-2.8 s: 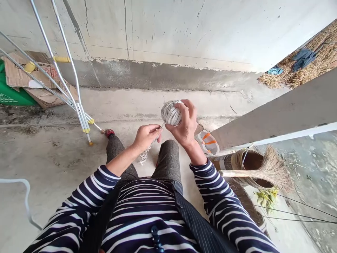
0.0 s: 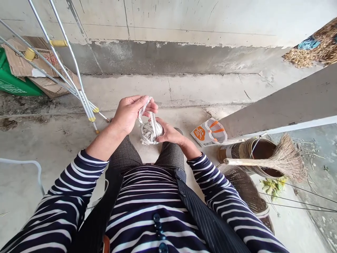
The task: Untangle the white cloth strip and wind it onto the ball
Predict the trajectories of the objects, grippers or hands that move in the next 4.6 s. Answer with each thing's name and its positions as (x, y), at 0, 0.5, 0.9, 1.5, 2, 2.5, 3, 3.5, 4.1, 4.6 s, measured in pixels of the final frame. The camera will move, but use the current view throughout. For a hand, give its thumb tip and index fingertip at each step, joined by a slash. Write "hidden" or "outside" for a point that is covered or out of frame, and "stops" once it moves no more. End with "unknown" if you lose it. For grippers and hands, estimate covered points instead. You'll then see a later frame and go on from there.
ball of white cloth strip: (152, 131) (149, 138) (147, 140) (149, 145) (154, 146) (169, 137) (175, 128) (201, 114) (207, 115) (213, 115)
left hand: (152, 94)/(153, 103) (145, 107)/(139, 114) (145, 126)/(142, 127) (150, 132)/(152, 131) (152, 132)/(156, 132) (154, 123)/(157, 125) (149, 92)/(155, 96) outside outside (168, 15)/(177, 23)
right hand: (155, 141)/(149, 121) (153, 150)/(148, 119) (149, 153)/(143, 129) (151, 156)/(148, 133) (156, 159)/(153, 132) (169, 145)/(165, 123) (176, 138)/(170, 110) (212, 147)/(195, 72) (214, 146)/(205, 74) (222, 148)/(208, 74)

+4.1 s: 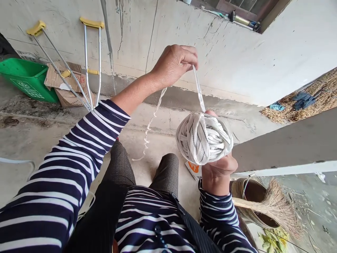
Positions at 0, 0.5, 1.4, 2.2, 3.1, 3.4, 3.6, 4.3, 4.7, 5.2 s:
ball of white cloth strip: (204, 138) (207, 140) (220, 120) (201, 109) (195, 101) (187, 108) (184, 112) (190, 99) (180, 109) (171, 118)
left hand: (196, 66)/(195, 76) (184, 82)/(189, 86) (174, 118)/(173, 121) (173, 125)/(175, 121) (171, 137)/(172, 138) (169, 142)/(171, 144) (169, 140)/(172, 145) (166, 122)/(165, 126) (160, 128)/(159, 128) (163, 140)/(163, 143)
right hand: (208, 154)/(203, 115) (212, 155)/(205, 115) (223, 133)/(227, 103) (198, 119)/(210, 99) (195, 112)/(206, 88) (183, 120)/(195, 99) (180, 123)/(192, 102) (181, 117)/(201, 89) (173, 121)/(186, 101) (167, 127)/(175, 111)

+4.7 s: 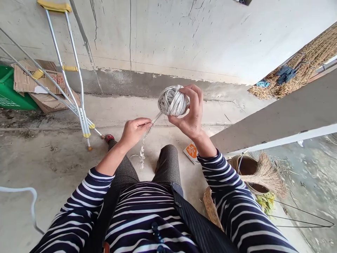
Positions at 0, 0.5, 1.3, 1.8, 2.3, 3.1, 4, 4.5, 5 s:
ball of white cloth strip: (173, 101) (165, 112) (151, 156) (153, 161) (165, 146) (170, 140) (186, 120) (197, 97) (176, 99)
left hand: (154, 125)/(154, 125) (160, 137)/(160, 140) (150, 114)/(152, 115) (151, 127)/(148, 133) (161, 140)/(162, 142) (152, 134)/(156, 135) (151, 109)/(155, 112) (148, 114)/(151, 118) (154, 143)/(154, 148)
right hand: (168, 115)/(179, 92) (162, 121)/(168, 104) (154, 167)/(152, 142) (156, 173)/(153, 153) (170, 151)/(166, 136) (175, 145)/(169, 127) (192, 138)/(195, 104) (206, 125)/(212, 78) (172, 113)/(180, 90)

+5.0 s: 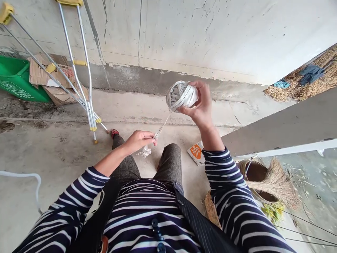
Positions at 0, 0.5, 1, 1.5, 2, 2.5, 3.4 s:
ball of white cloth strip: (182, 96) (182, 98) (165, 114) (155, 137) (154, 143) (160, 146) (169, 139)
left hand: (156, 141)/(156, 145) (155, 148)/(159, 142) (158, 153)/(166, 153) (151, 116)/(156, 117) (150, 116)/(153, 117) (147, 122)/(144, 125) (162, 133)/(162, 134)
right hand: (177, 110)/(187, 87) (182, 110)/(192, 89) (162, 123)/(168, 107) (155, 146)/(156, 129) (158, 152)/(154, 135) (167, 150)/(163, 136) (178, 142)/(171, 128)

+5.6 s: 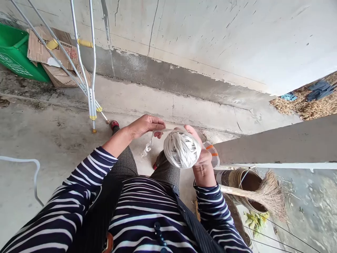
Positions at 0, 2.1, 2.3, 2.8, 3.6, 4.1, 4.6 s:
ball of white cloth strip: (182, 148) (196, 110) (175, 124) (157, 145) (166, 161) (170, 156) (170, 164)
left hand: (169, 128)/(165, 133) (159, 151)/(161, 156) (164, 150)/(166, 157) (161, 132)/(163, 136) (151, 137)/(148, 137) (162, 152)/(163, 147) (143, 134)/(148, 132)
right hand: (188, 159)/(182, 130) (189, 121)/(203, 102) (173, 132)/(179, 117) (159, 150)/(160, 135) (172, 164)/(163, 150) (176, 156)/(165, 145) (177, 164)/(166, 152)

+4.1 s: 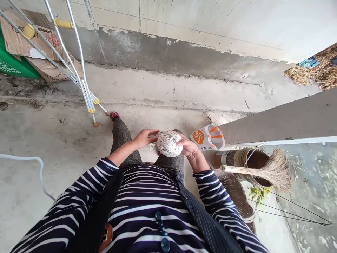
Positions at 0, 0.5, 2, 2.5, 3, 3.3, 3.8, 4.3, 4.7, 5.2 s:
ball of white cloth strip: (170, 143) (170, 151) (174, 158) (219, 173) (196, 158) (176, 146) (173, 143) (173, 122) (176, 118) (175, 120)
left hand: (161, 140)/(162, 135) (141, 123)/(146, 121) (150, 129)/(150, 131) (148, 129)/(148, 131) (150, 119)/(154, 118) (169, 133)/(172, 129) (159, 123)/(160, 128) (164, 145)/(164, 149) (155, 140)/(158, 144) (163, 153)/(164, 159)
right hand: (175, 143)/(164, 133) (177, 152)/(165, 140) (188, 163)/(168, 142) unknown

